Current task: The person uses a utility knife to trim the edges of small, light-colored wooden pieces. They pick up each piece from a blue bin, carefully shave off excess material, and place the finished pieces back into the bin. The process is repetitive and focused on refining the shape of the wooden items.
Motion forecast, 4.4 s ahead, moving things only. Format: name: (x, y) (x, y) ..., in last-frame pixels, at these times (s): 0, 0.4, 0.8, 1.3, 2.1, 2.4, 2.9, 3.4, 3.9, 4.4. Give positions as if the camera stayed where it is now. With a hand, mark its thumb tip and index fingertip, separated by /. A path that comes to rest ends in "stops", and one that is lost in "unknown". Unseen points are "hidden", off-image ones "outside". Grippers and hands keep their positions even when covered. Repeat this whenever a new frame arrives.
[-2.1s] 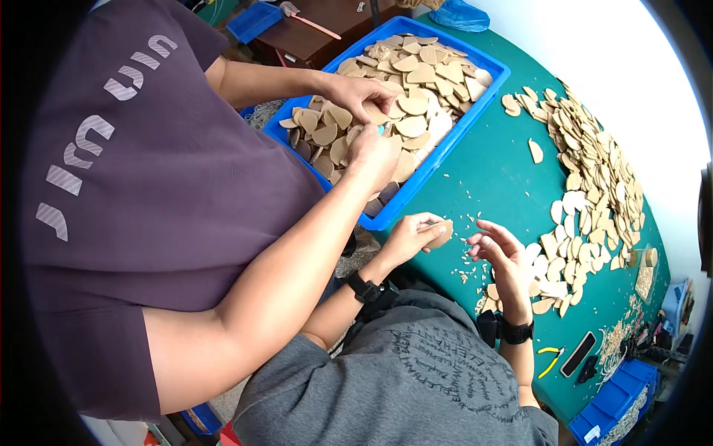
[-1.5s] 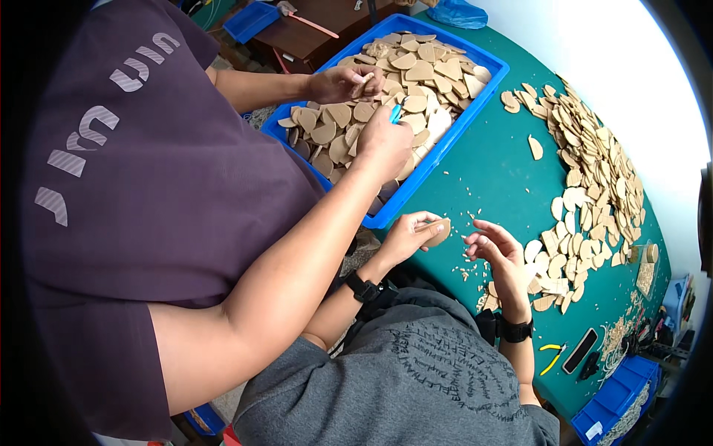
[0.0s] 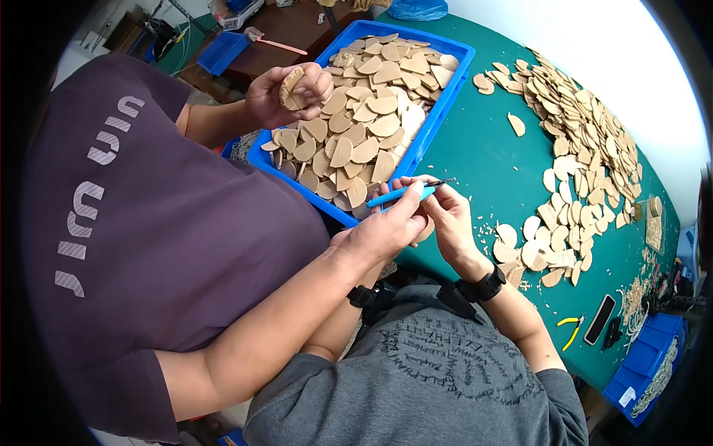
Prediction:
blue-handled cutters: (408, 193) (571, 241) (591, 270) (596, 281) (601, 284) (599, 284) (589, 284) (591, 283) (600, 290) (591, 294)
half-round wooden piece: (424, 230) (471, 232) (521, 249) (533, 255) (530, 254) (521, 247) (501, 249) (439, 203) hidden hidden
half-round wooden piece: hidden hidden hidden hidden hidden hidden hidden (509, 252) (509, 252) (525, 254)
left hand: (403, 208)/(404, 194) (478, 224)/(479, 222) (535, 245)/(530, 241) (547, 254)/(544, 248) (544, 254)/(537, 246) (538, 257)/(528, 255) (510, 216)/(497, 253) (441, 167)/(436, 200) (463, 193)/(461, 183) (533, 256)/(534, 247)
right hand: (422, 191)/(415, 180) (566, 230)/(536, 215) (533, 283)/(538, 251) (541, 287)/(544, 257) (544, 280)/(542, 262) (547, 280)/(545, 262) (542, 282)/(540, 262) (547, 280)/(546, 263) (559, 290)/(559, 276) (543, 292)/(546, 279)

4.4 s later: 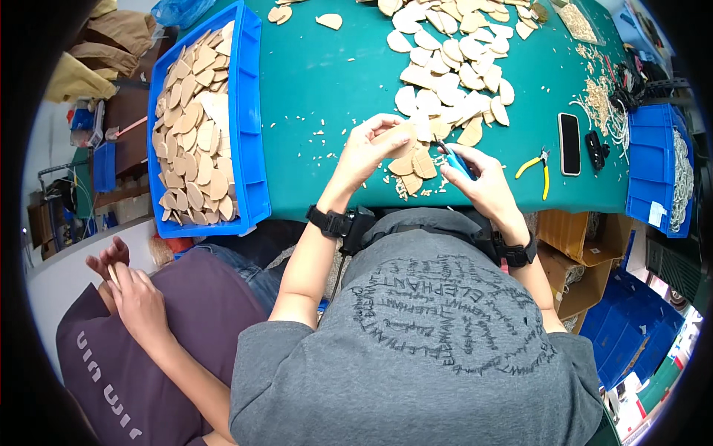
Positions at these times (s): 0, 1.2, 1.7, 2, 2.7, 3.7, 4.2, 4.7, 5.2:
blue-handled cutters: (455, 162) (435, 158) (438, 159) (449, 150) (469, 153) (434, 160) stops
half-round wooden piece: (398, 139) (384, 150) (384, 154) (378, 159) hidden hidden hidden hidden hidden
half-round wooden piece: hidden hidden hidden hidden (390, 128) (378, 148) (379, 150) stops
left hand: (406, 137)/(407, 124) (404, 142)/(404, 126) (401, 147)/(404, 127) (373, 145)/(380, 128) (388, 134)/(389, 110) (395, 146)/(391, 125) (400, 148)/(395, 126) stops
right hand: (443, 169)/(446, 149) (426, 173)/(418, 151) (429, 171)/(423, 155) (436, 162)/(429, 149) (456, 162)/(451, 145) (423, 174)/(423, 148) (421, 170)/(418, 148) (424, 172)/(418, 152) (425, 173)/(419, 155)

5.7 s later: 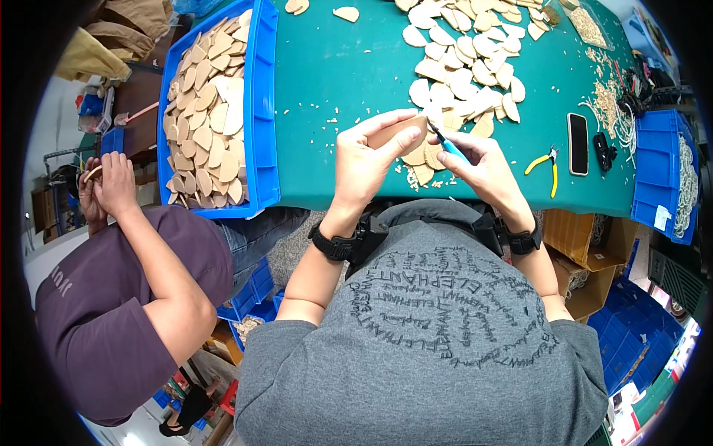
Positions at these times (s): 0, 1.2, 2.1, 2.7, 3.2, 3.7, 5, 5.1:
blue-handled cutters: (448, 145) (498, 133) (528, 134) (513, 127) (485, 114) (455, 111) (83, 169) (83, 169)
half-round wooden piece: (401, 134) (225, 123) hidden hidden hidden hidden hidden hidden
small stack of half-round wooden pieces: hidden hidden (481, 122) (458, 119) (424, 116) (352, 108) (435, 145) (433, 143)
left hand: (418, 133)/(413, 114) (238, 116)/(221, 118) (485, 125)/(478, 105) (464, 120)/(457, 101) (427, 114)/(424, 96) (355, 105)/(362, 98) (438, 155)/(420, 127) (437, 153)/(419, 132)
right hand: (440, 157)/(433, 144) (480, 147)/(476, 135) (506, 146)/(499, 126) (492, 140)/(484, 122) (467, 128)/(459, 119) (450, 130)/(443, 113) (472, 132)/(472, 122) (451, 156)/(459, 151)

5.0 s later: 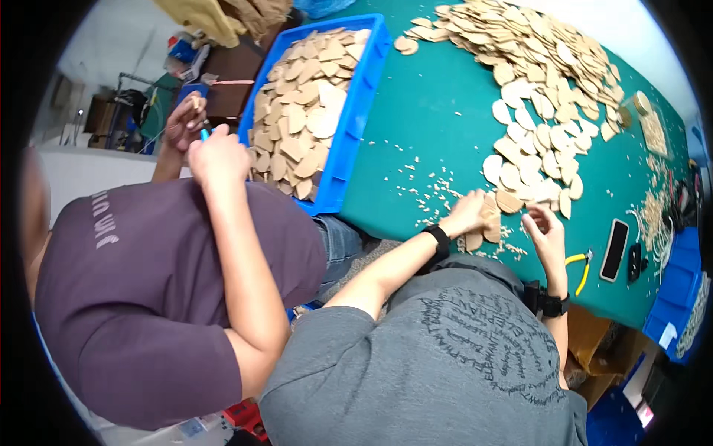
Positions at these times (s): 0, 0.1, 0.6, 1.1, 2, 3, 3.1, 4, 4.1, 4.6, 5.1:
small stack of half-round wooden pieces: (490, 217) (489, 215) (475, 207) (482, 212) (484, 196) (466, 179) (470, 175) (477, 172) (478, 173) (485, 175) (484, 184)
half-round wooden piece: (508, 202) (508, 202) (496, 217) (507, 201) (508, 176) hidden hidden hidden hidden hidden hidden
half-round wooden piece: (474, 240) (474, 240) (474, 240) (474, 240) (474, 240) (479, 232) (493, 203) (521, 183) (519, 181) (512, 174) (499, 186)
left hand: (490, 227)/(483, 197) (489, 225)/(480, 201) (479, 209)/(470, 197) (479, 212)/(476, 204) (480, 196)/(477, 186) (461, 181)/(455, 172) (468, 181)/(463, 171) (472, 171)/(469, 163) (473, 174)/(470, 166) (479, 174)/(475, 160) (490, 195)/(490, 176)
right hand: (525, 218)/(528, 209) (501, 232)/(508, 229) (492, 225)/(495, 225) (503, 209)/(505, 211) (512, 194)/(520, 176) (477, 232)/(479, 216) (494, 199)/(499, 183) (520, 187)/(526, 174) (521, 189)/(529, 177) (512, 182)/(510, 171) (506, 183)/(509, 170)

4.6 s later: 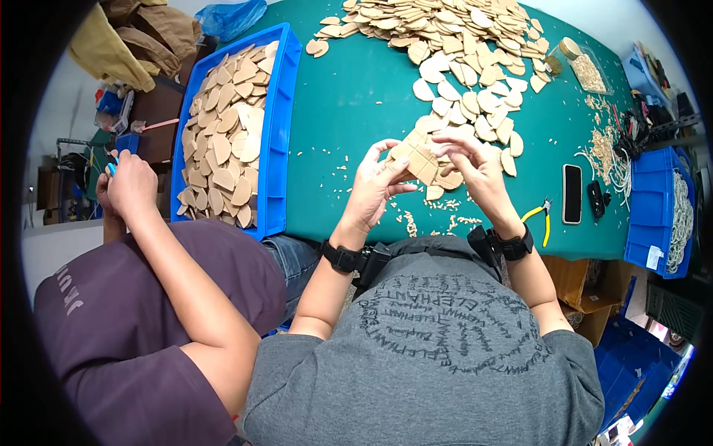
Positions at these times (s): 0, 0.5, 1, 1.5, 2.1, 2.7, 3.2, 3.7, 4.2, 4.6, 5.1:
yellow-handled cutters: (543, 216) (543, 216) (543, 216) (543, 216) (538, 214) (462, 188) stops
small stack of half-round wooden pieces: (414, 157) (415, 166) (406, 170) (402, 182) (412, 179) (416, 173) (420, 173) stops
half-round wooden piece: (437, 149) (426, 165) (427, 163) (485, 182) stops
left hand: (407, 158)/(401, 145) (423, 176)/(420, 156) (429, 183)/(415, 136) (399, 180)/(401, 172) (413, 176)/(416, 166) (423, 173)/(420, 155) (428, 176)/(425, 157) stops
right hand: (443, 157)/(439, 146) (437, 160)/(437, 146) (436, 167)/(437, 141) (475, 183)/(485, 161) (524, 221)/(550, 214) (462, 206)/(455, 178) (464, 199)/(458, 178) (463, 197)/(456, 178) (461, 196)/(460, 180) (464, 196)/(453, 182) (460, 195)/(458, 177)

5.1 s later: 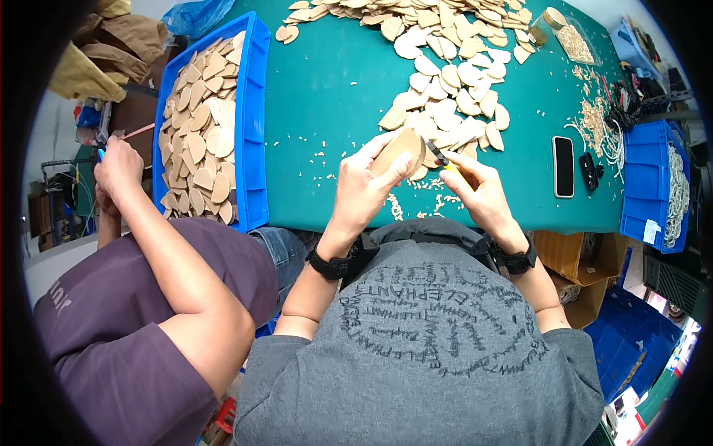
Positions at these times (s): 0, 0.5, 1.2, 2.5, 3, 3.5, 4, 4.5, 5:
blue-handled cutters: (101, 154) (101, 154) (101, 154) (306, 172) (306, 216) (306, 212) (300, 201) (299, 193) (304, 171)
yellow-handled cutters: (448, 165) (472, 159) (516, 162) (495, 197) stops
small stack of half-round wooden pieces: (400, 154) (398, 155) (391, 159) (306, 193) (297, 198) (304, 202) (304, 195) (304, 194) (303, 206)
left hand: (411, 157)/(403, 135) (394, 155)/(401, 134) (389, 159)/(392, 141) (300, 186)/(307, 175) (287, 191)/(300, 179) (307, 200)/(313, 183) (310, 192)/(313, 174) (306, 190)/(310, 174) (297, 198)/(315, 182)
right hand: (442, 174)/(440, 156) (483, 158)/(453, 147) (506, 172)/(526, 159) (381, 139)/(367, 147) (364, 198)/(364, 199) (336, 213)/(331, 180) (339, 202)/(338, 175) (336, 196)/(336, 177) (304, 165)/(299, 168)

